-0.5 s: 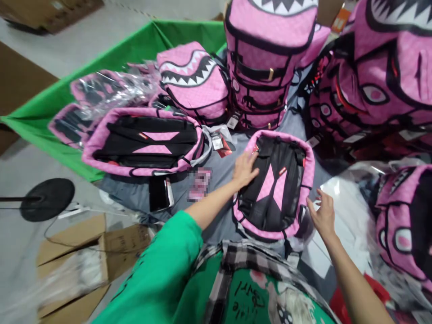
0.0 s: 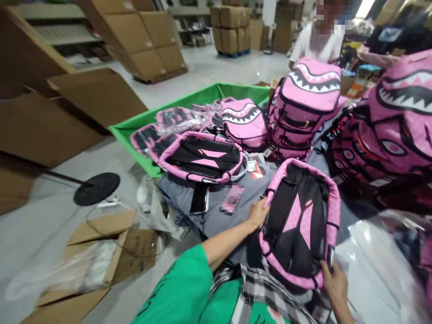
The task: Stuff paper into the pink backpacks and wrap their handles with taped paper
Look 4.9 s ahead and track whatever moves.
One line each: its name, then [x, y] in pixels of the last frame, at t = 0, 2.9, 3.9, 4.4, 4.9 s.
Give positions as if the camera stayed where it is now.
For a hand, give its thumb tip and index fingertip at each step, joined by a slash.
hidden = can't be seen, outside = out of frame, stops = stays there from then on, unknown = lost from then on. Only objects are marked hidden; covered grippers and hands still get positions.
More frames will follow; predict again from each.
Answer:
pink shark backpack: [300, 225] [330, 248] [381, 281] [372, 276] [364, 271]
white tissue paper sheet: hidden hidden hidden [341, 312] [356, 310]
left hand: [270, 205]/[268, 204] [295, 304]/[305, 277] outside/[404, 206] unknown
right hand: [323, 257]/[319, 262] [413, 216]/outside outside [336, 307]/[334, 295] [366, 311]/[361, 319]

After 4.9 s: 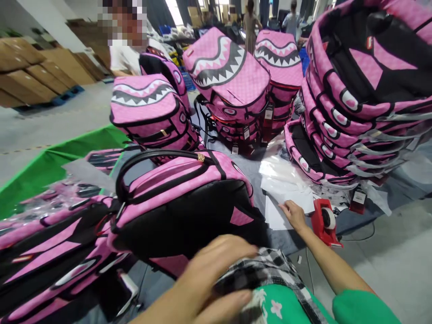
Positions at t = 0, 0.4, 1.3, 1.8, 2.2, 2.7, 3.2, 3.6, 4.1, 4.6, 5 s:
white tissue paper sheet: [277, 210] [269, 215] [275, 223] [230, 256] [200, 257] [157, 185] [161, 186] [152, 198] [158, 187] [155, 199] [169, 219]
right hand: [279, 205]/[281, 211] [269, 220]/[274, 230] [284, 182]/[282, 185] [261, 220]/[252, 190] [226, 219]/[229, 223] [154, 132]/[184, 137] [150, 142]/[166, 135] [145, 155]/[133, 159] [135, 155]/[151, 161] [158, 172]/[156, 166] [202, 179]/[184, 167]

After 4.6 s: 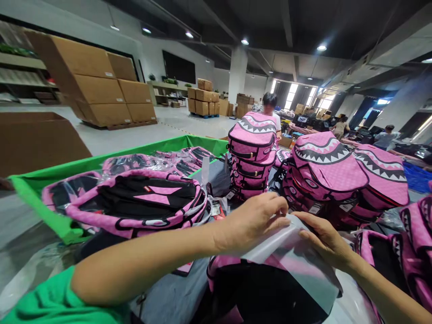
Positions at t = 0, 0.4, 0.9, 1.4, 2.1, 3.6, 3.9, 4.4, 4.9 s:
pink shark backpack: [270, 286] [270, 286] [273, 311] outside [283, 294] outside outside outside outside
white tissue paper sheet: [294, 254] [312, 288] [308, 309] outside [309, 270] [325, 290] outside outside outside
left hand: [290, 221]/[289, 222] [294, 260]/[282, 252] unknown
right hand: [298, 231]/[286, 219] [336, 268]/[334, 252] [322, 317]/[320, 288] outside [324, 291]/[338, 289] [358, 315]/[348, 307] outside outside outside

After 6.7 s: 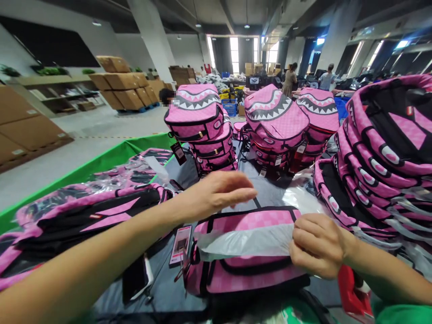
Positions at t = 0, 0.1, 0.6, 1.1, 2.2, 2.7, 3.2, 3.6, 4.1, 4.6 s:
pink shark backpack: [246, 261] [250, 273] [250, 264] [244, 246] hidden hidden [240, 228] [229, 244] [229, 241] [230, 247]
white tissue paper sheet: [246, 243] [251, 254] [263, 247] [245, 208] hidden hidden [244, 178] [255, 189] stops
piece of clear tape: hidden hidden hidden hidden [379, 283] [374, 310] [321, 258] [266, 188] [263, 192] [262, 187]
left hand: [257, 205]/[249, 207] [280, 227]/[264, 236] [248, 266]/[246, 263] [242, 219]/[249, 192] unknown
right hand: [296, 249]/[298, 256] [301, 252]/[300, 258] [332, 255]/[313, 244] [269, 196]/[258, 194] [374, 271]/[380, 288] [379, 305]/[382, 321] [324, 250]/[322, 267] [264, 181]/[272, 192] [258, 195]/[263, 200] [261, 190]/[267, 197]

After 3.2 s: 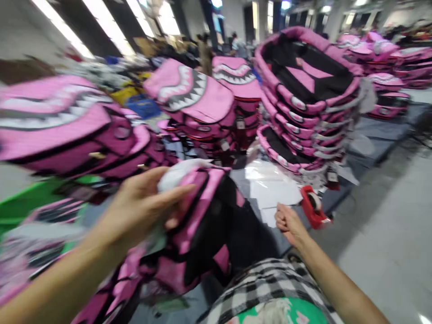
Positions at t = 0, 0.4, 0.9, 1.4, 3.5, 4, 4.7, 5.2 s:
pink shark backpack: [199, 229] [194, 250] [195, 247] [198, 252] hidden [158, 209] stops
white tissue paper sheet: [177, 178] [189, 185] [191, 185] [190, 188] hidden [86, 188] stops
white tissue paper sheet: hidden hidden hidden hidden hidden [224, 218] [222, 250] [234, 240]
piece of clear tape: [277, 207] [182, 181] [182, 186] [175, 183] hidden hidden hidden hidden
left hand: [203, 186]/[187, 188] [201, 193]/[186, 187] [181, 171]/[189, 189] [179, 168]/[186, 176] unknown
right hand: [276, 201]/[281, 212] [165, 176]/[199, 180] [171, 194]/[191, 193] [173, 186]/[189, 189] [197, 172]/[199, 173] [226, 212]/[221, 213] [227, 225]/[225, 230] [249, 227]/[237, 223]

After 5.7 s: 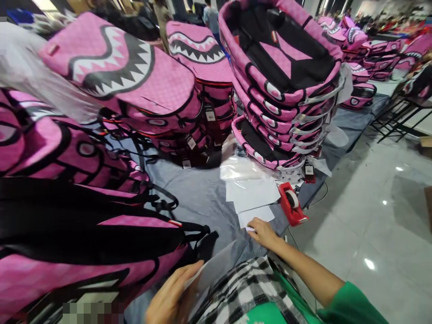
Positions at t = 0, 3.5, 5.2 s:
white tissue paper sheet: [211, 274] hidden outside
right hand: [247, 231]/[245, 229] [133, 237]/[123, 230] [13, 285]/[39, 279]

